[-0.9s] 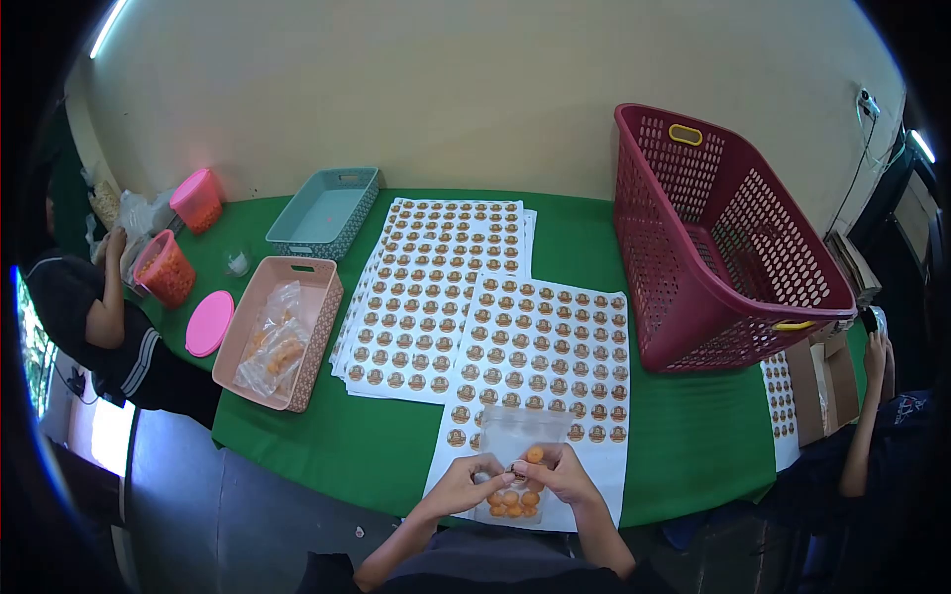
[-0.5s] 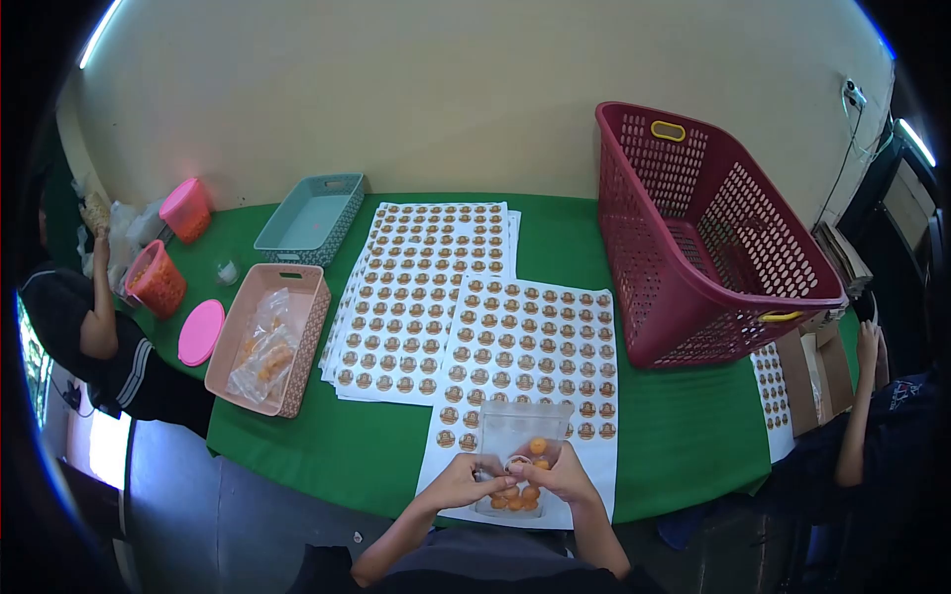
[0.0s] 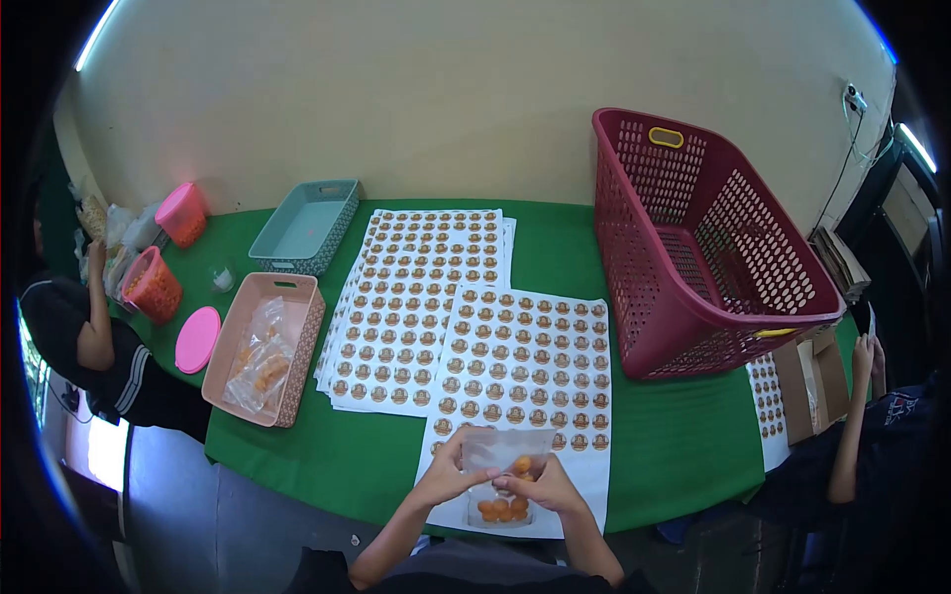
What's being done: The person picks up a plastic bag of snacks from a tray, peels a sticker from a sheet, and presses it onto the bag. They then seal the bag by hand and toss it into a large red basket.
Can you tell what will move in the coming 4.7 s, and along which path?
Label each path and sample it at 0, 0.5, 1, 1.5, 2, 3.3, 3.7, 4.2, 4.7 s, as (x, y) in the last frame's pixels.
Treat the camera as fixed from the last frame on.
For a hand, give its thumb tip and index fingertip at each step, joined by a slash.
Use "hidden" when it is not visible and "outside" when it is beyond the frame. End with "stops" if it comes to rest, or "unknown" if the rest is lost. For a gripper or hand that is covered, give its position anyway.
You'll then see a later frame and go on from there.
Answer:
clear zip bag of orange snacks: (504, 477) (488, 480) (477, 486) (493, 477) (487, 499) (494, 477) (519, 452) (496, 512) (503, 494)
round brown logo sticker: (502, 487) (486, 487) (476, 490) (492, 481) (484, 504) hidden hidden (495, 518) (490, 517)
left hand: (500, 474)/(494, 444) (483, 447)/(489, 444) (469, 450)/(471, 451) (479, 452)/(484, 448) (464, 468)/(480, 462) (488, 473)/(482, 475) (498, 481)/(483, 436) (492, 480)/(479, 484) (498, 494)/(496, 476)
right hand: (501, 479)/(499, 475) (495, 466)/(490, 449) (479, 454)/(476, 447) (500, 451)/(498, 445) (518, 479)/(507, 473) (514, 466)/(514, 468) (548, 455)/(541, 452) (514, 485)/(518, 465) (537, 460)/(523, 462)

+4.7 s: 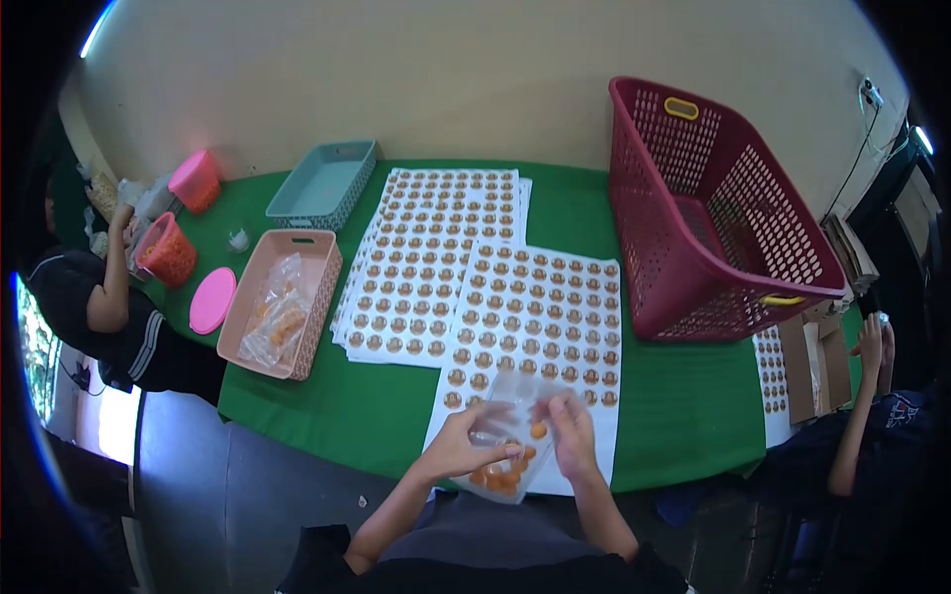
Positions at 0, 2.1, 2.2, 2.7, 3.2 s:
clear zip bag of orange snacks: (516, 438) (804, 360) (792, 265) hidden hidden
round brown logo sticker: (502, 462) (811, 361) hidden hidden hidden
clear zip bag of orange snacks: (275, 330) (275, 330) (275, 330) (276, 325) (374, 354)
left hand: (511, 437)/(509, 420) (301, 337)/(301, 333) (274, 329)/(271, 326) (290, 347)/(274, 327) (341, 365)/(351, 346)
right hand: (550, 405)/(536, 407) (737, 407)/(733, 386) (764, 322)/(762, 294) (774, 289)/(803, 285) (577, 374)/(567, 360)

